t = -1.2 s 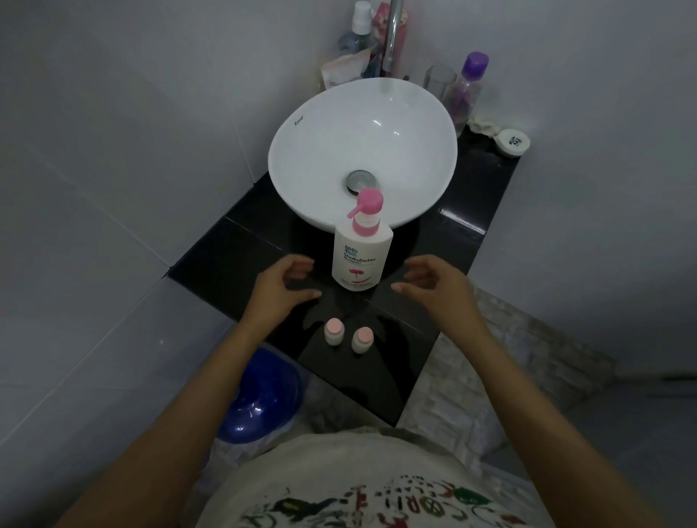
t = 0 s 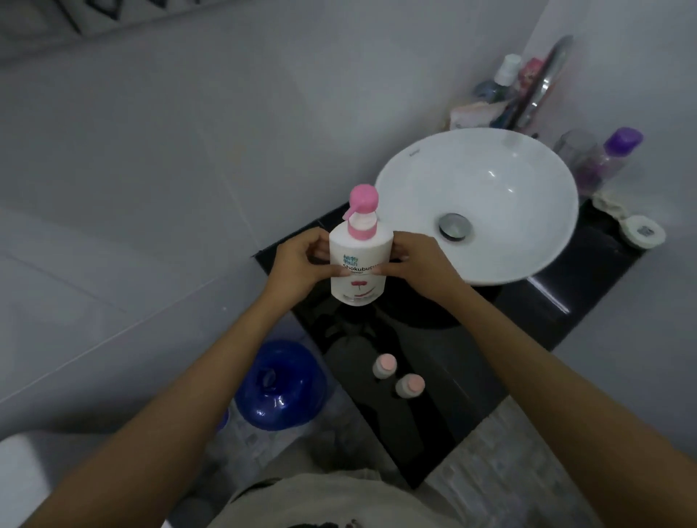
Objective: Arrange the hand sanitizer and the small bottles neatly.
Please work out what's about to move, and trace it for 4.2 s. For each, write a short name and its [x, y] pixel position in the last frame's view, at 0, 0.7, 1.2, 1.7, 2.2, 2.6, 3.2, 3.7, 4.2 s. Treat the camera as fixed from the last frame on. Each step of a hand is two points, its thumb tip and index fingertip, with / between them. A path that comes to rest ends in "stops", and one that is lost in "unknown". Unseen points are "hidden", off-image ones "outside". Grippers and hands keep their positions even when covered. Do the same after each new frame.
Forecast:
white pump bottle with pink pump: [359, 256] [286, 214] [277, 211] stops
small white bottle with pink cap: [384, 366] [384, 366] [384, 366] [384, 366] [384, 366] [383, 365] [350, 326] [284, 256] [290, 253]
small white bottle with pink cap: [409, 386] [409, 386] [409, 386] [409, 386] [409, 386] [408, 385] [386, 345] [311, 246] [305, 245]
left hand: [349, 274]/[340, 249] [286, 229]/[266, 220] [277, 223]/[258, 212] [278, 262]/[268, 248] [364, 378]/[381, 343] [375, 381]/[387, 354] [355, 339]/[352, 317] [296, 268]/[281, 262] [303, 264]/[290, 256]
right hand: [373, 272]/[374, 253] [303, 219]/[294, 198] [296, 214]/[287, 195] [320, 231]/[324, 220] [437, 388]/[416, 360] [406, 396]/[409, 376] [381, 358]/[382, 338] [314, 257]/[314, 249] [307, 253]/[306, 250]

